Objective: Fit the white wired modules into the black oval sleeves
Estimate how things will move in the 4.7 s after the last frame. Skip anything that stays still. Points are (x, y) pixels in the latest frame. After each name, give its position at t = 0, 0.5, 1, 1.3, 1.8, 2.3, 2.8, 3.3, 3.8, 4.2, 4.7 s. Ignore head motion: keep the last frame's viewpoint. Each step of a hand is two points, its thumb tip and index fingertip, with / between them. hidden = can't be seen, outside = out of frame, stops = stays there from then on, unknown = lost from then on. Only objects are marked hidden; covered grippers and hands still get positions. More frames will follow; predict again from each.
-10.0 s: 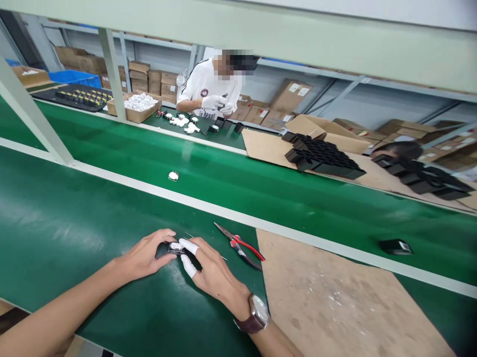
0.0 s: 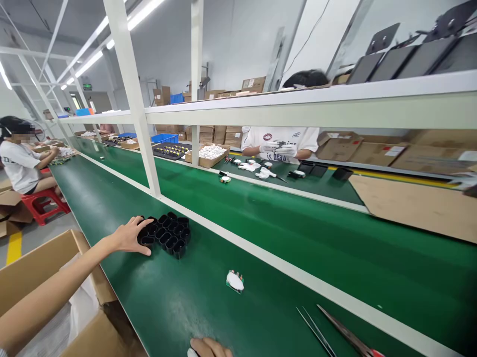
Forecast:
white wired module: (235, 282) (235, 282) (235, 282) (235, 282) (259, 311) (273, 334) (290, 332) (275, 337) (273, 336) (276, 336) (266, 329)
black oval sleeve: hidden hidden hidden (232, 251) (241, 291) (255, 304) (253, 313) (257, 323) stops
left hand: (149, 251)/(153, 220) (143, 215)/(146, 208) (207, 222)/(199, 228) (227, 249)/(223, 252) (237, 303)/(254, 274) (250, 328)/(262, 284) (254, 343)/(261, 293) (263, 340)/(275, 312) (256, 330)/(276, 316) (261, 333)/(280, 321) (268, 348)/(283, 323)

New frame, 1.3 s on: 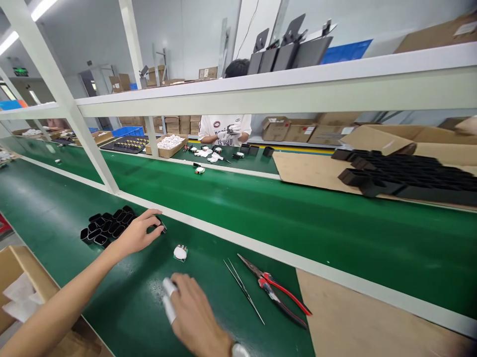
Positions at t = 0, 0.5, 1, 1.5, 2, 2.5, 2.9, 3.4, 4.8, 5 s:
white wired module: (180, 253) (195, 270) (200, 283) (205, 277) (192, 283) (191, 283) (192, 282) (190, 280) hidden hidden
black oval sleeve: (160, 228) (169, 257) (182, 265) (181, 272) (180, 278) (182, 278) (183, 278) (182, 280) (183, 256) (193, 250)
left hand: (162, 227)/(161, 231) (171, 268)/(184, 242) (182, 284)/(190, 249) (183, 293)/(190, 256) (187, 288)/(195, 266) (185, 283)/(196, 268) (187, 285)/(199, 271) (191, 293)/(200, 272) (181, 252)/(179, 256) (191, 244)/(184, 243)
right hand: (171, 297)/(166, 284) (201, 277)/(188, 263) (205, 291)/(197, 265) (209, 283)/(202, 265) (201, 296)/(194, 268) (200, 295)/(192, 266) (200, 293)/(192, 263) (193, 299)/(191, 284) (203, 291)/(197, 274) (202, 295)/(196, 284)

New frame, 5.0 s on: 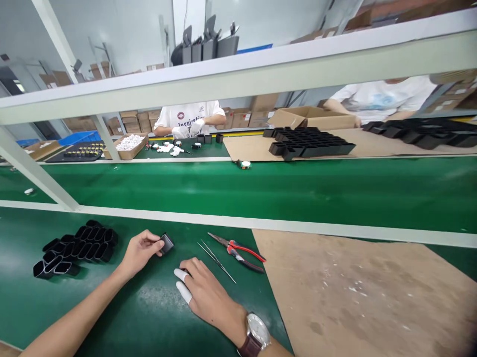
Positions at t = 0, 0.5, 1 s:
black oval sleeve: (165, 244) (160, 197) (164, 199)
left hand: (163, 239)/(158, 241) (156, 194)/(153, 192) (108, 257)/(101, 253)

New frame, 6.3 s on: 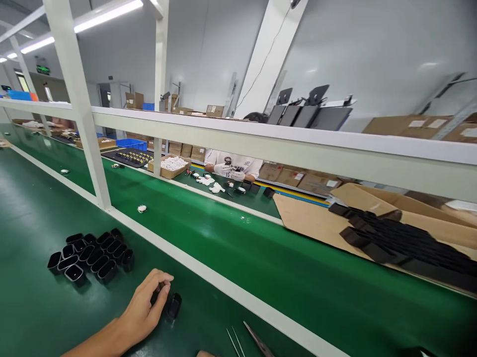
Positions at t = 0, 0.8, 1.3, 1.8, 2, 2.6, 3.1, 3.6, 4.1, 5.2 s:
white wired module: (142, 208) (175, 267) (215, 336) (196, 336) (182, 351) (166, 350) (169, 344) (174, 348) (180, 346) (179, 348)
black oval sleeve: (174, 305) (174, 305) (171, 307) (168, 309) (169, 319) (168, 330) (167, 330) (166, 346) (177, 348) (175, 354)
metal tweezers: (236, 343) (236, 343) (236, 343) (236, 343) (236, 343) (236, 343) (236, 343) (236, 343) (236, 343) outside
left hand: (166, 286)/(173, 279) (170, 217)/(169, 210) (221, 353)/(220, 314) (171, 326)/(179, 296) (169, 335)/(179, 294) (169, 343)/(181, 300) (170, 344)/(182, 302) outside/(187, 310) (172, 354)/outside outside/(179, 335)

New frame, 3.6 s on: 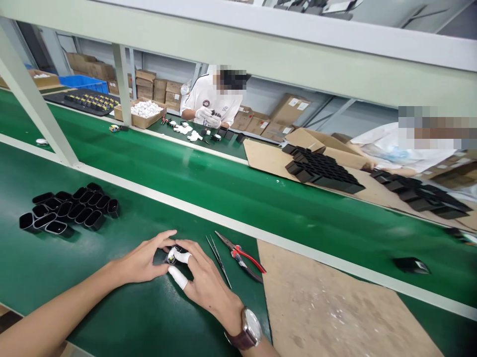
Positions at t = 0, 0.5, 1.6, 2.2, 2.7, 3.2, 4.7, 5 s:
white wired module: (172, 255) (177, 252) (174, 255) (178, 256) hidden hidden (209, 190) (209, 190)
black oval sleeve: (163, 257) (172, 255) (171, 259) (174, 259) (176, 256) (178, 238) (209, 195) (209, 195)
metal tweezers: (218, 260) (218, 260) (189, 257) (199, 255) (241, 260) stops
left hand: (168, 266)/(177, 232) (169, 260)/(172, 263) (170, 265)/(172, 249) (172, 264)/(180, 259) (175, 255)/(178, 249) (176, 233)/(172, 231) (165, 257)/(159, 249) (152, 181)/(152, 173)
right hand: (177, 265)/(172, 253) (192, 258)/(188, 241) (205, 271)/(195, 272) (210, 261)/(203, 259) (199, 259)/(192, 248) (192, 269)/(183, 266) (227, 260)/(214, 249) (228, 258)/(215, 243)

